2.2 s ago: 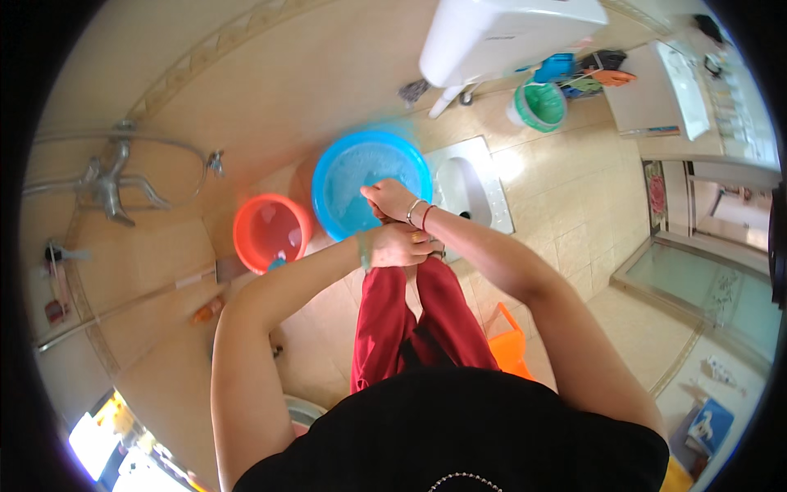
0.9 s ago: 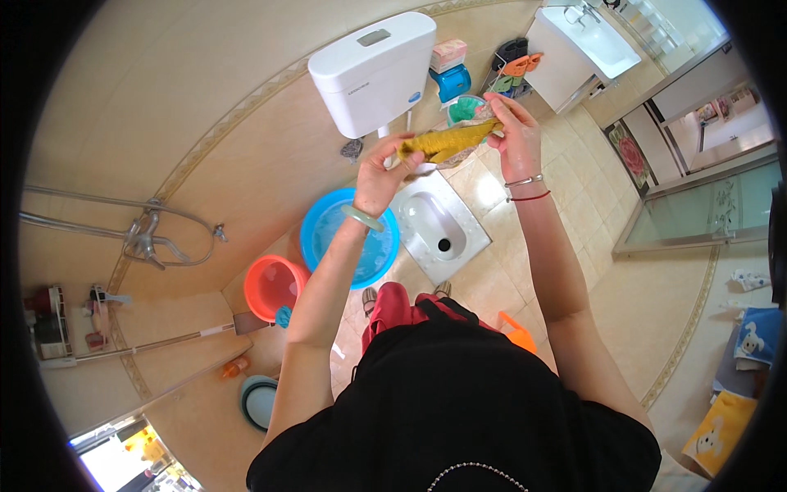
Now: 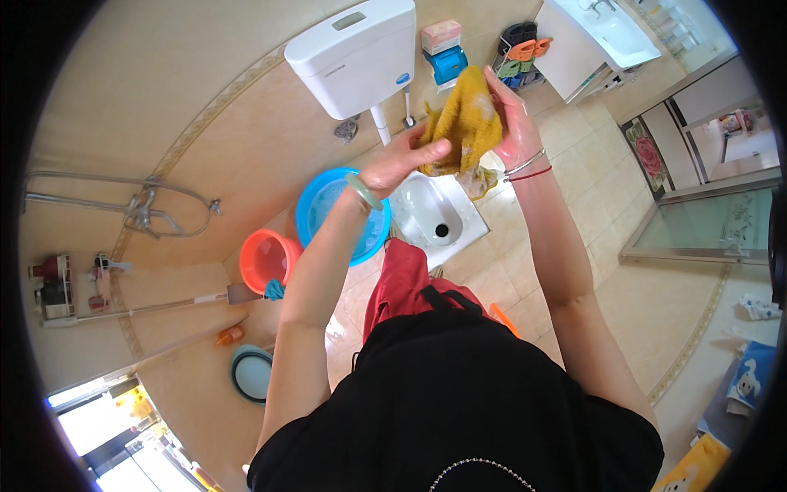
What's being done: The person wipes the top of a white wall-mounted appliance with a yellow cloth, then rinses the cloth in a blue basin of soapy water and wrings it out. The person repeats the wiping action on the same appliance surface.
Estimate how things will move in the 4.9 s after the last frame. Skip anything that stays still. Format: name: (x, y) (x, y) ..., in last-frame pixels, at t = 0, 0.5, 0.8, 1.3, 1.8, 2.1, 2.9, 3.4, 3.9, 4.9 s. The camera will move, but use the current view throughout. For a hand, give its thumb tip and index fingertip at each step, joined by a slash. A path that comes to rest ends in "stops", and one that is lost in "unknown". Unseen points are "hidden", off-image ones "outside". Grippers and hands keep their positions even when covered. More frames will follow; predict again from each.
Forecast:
yellow cloth: (467, 125) (403, 126) (381, 105) (354, 63) (362, 59) (372, 57) (359, 63) (365, 63) (347, 62) (334, 52)
left hand: (448, 136)/(450, 127) (386, 114)/(383, 95) (349, 111)/(333, 87) (325, 65)/(332, 58) (350, 67)/(369, 54) (353, 72)/(372, 58) (345, 71)/(361, 57) (345, 75)/(362, 62) (338, 65)/(335, 60) (357, 80)/(334, 56)
right hand: (497, 70)/(465, 75) (442, 113)/(436, 112) (397, 86)/(402, 65) (333, 39)/(336, 28) (342, 52)/(334, 48) (349, 54)/(340, 52) (342, 53)/(334, 52) (336, 54)/(332, 51) (339, 55)/(334, 51) (338, 60)/(335, 58)

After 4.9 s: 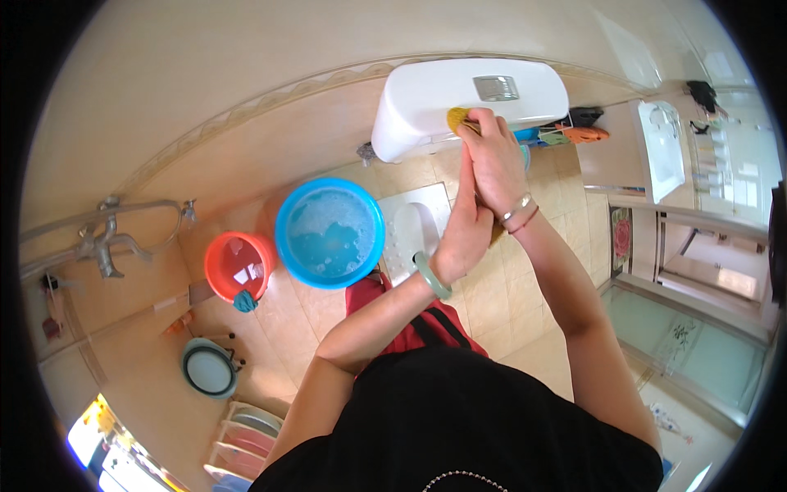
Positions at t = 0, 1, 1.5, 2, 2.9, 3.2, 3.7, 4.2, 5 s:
yellow cloth: (467, 128) (498, 96) (461, 116) (482, 179) (441, 123) (464, 143) (445, 103) (502, 121) (528, 83)
left hand: (486, 205)/(467, 139) (505, 180)/(491, 119) (493, 206)/(467, 145) (491, 201)/(464, 140) (480, 211)/(450, 151) (482, 165)/(452, 113) (477, 182)/(448, 149) (501, 163)/(484, 135) (554, 157)/(548, 131)
right hand: (465, 142)/(459, 132) (494, 106)/(490, 90) (469, 136)/(463, 124) (467, 138)/(463, 128) (448, 144)/(441, 130) (455, 90)/(450, 81) (448, 124)/(438, 109) (445, 117)/(436, 111) (524, 97)/(520, 86)

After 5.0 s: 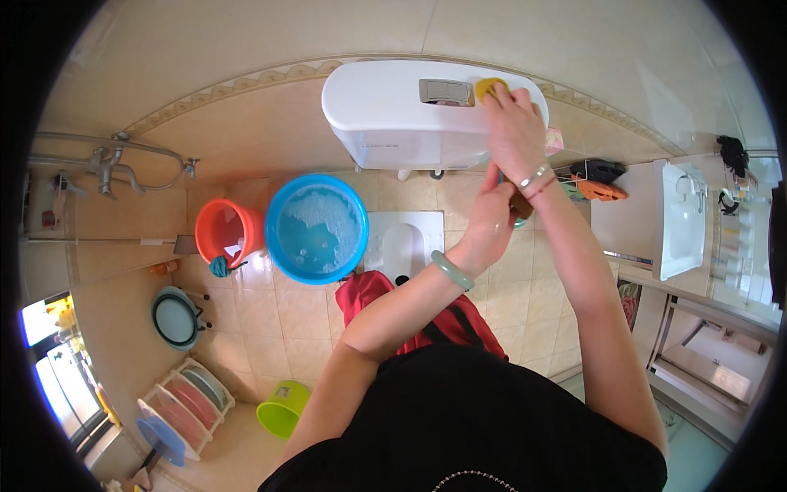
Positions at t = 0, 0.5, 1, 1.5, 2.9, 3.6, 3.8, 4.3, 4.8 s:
yellow cloth: (496, 98) (458, 103) (478, 119) (483, 129) (442, 164) (452, 164) (453, 167) (456, 163) (450, 160)
left hand: (513, 186)/(515, 158) (431, 152)/(420, 117) (464, 181)/(450, 148) (475, 201)/(464, 173) (423, 174)/(413, 128) (432, 178)/(424, 133) (433, 173)/(429, 134) (433, 174)/(432, 138) (448, 175)/(420, 123)
right hand: (490, 114)/(488, 102) (376, 95)/(368, 89) (415, 121)/(397, 110) (418, 140)/(402, 128) (416, 112)/(394, 109) (425, 117)/(397, 110) (415, 115)/(389, 111) (419, 114)/(392, 115) (446, 124)/(451, 111)

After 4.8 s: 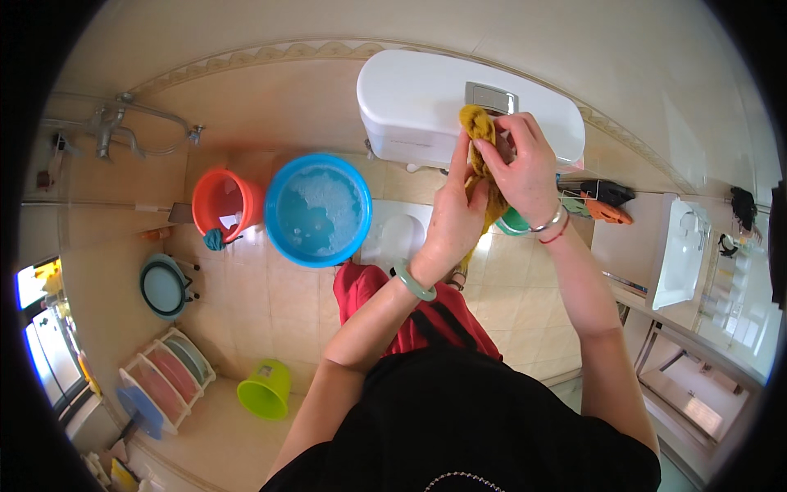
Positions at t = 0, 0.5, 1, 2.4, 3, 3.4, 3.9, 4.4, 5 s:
yellow cloth: (486, 172) (466, 185) (481, 193) (478, 208) (453, 178) (489, 216) (485, 204) stops
left hand: (479, 186)/(460, 127) (460, 171)/(427, 120) (473, 176)/(441, 118) (473, 193)/(431, 133) (465, 168)/(420, 115) (479, 220)/(454, 170) (469, 189)/(438, 132) (472, 185)/(444, 134) (470, 194)/(445, 146)
right hand: (489, 135)/(497, 123) (437, 123)/(423, 106) (450, 129)/(437, 108) (439, 137)/(418, 118) (419, 115)/(400, 99) (480, 164)/(471, 151) (456, 134)/(437, 113) (455, 137)/(430, 116) (451, 142)/(428, 123)

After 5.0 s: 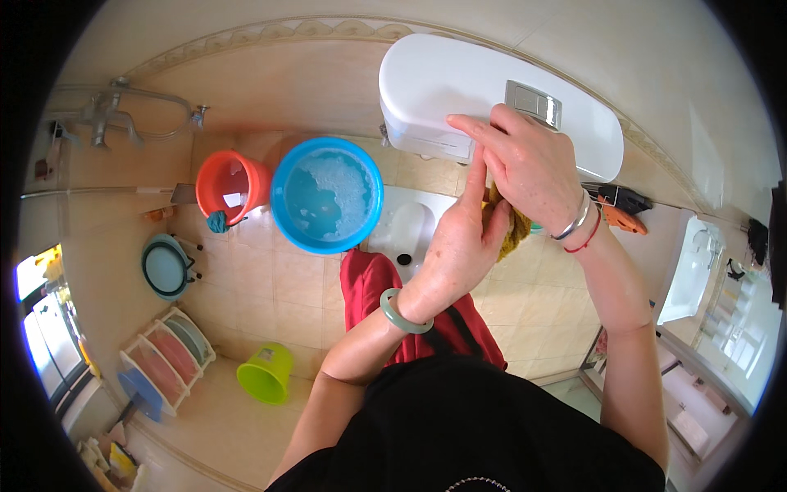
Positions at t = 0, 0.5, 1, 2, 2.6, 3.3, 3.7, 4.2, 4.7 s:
yellow cloth: (510, 223) (505, 232) (531, 165) (504, 197) (475, 172) (481, 171) (482, 176) (456, 155) (489, 170)
left hand: (497, 204)/(473, 147) (494, 187)/(470, 133) (541, 203)/(519, 144) (516, 192)/(496, 146) (489, 166)/(482, 129) (496, 177)/(442, 102) (493, 171)/(433, 101) (483, 163)/(423, 94) (511, 211)/(462, 133)
right hand: (482, 145)/(457, 121) (468, 124)/(442, 104) (522, 98)/(535, 88) (462, 107)/(462, 99) (429, 87)/(423, 79) (456, 93)/(453, 84) (446, 89)/(443, 79) (435, 85)/(433, 75) (485, 126)/(479, 116)

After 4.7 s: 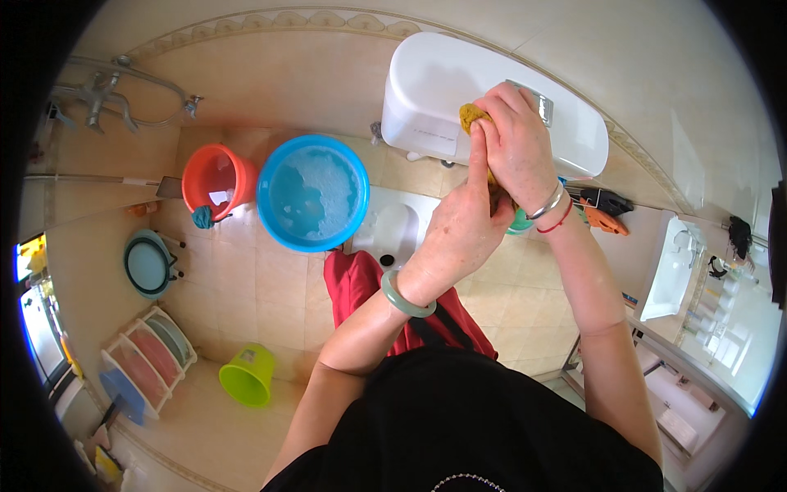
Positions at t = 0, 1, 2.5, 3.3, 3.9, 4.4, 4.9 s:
yellow cloth: (486, 160) (475, 147) (495, 156) (489, 155) (460, 137) (479, 149) (487, 149)
left hand: (505, 200)/(461, 125) (486, 165)/(444, 94) (503, 194)/(472, 120) (498, 191)/(460, 119) (479, 152)/(433, 88) (485, 176)/(443, 104) (496, 188)/(455, 118)
right hand: (483, 119)/(478, 110) (467, 86)/(462, 78) (497, 115)/(494, 108) (488, 111)/(486, 105) (449, 85)/(450, 76) (468, 97)/(465, 89) (481, 116)/(480, 110)

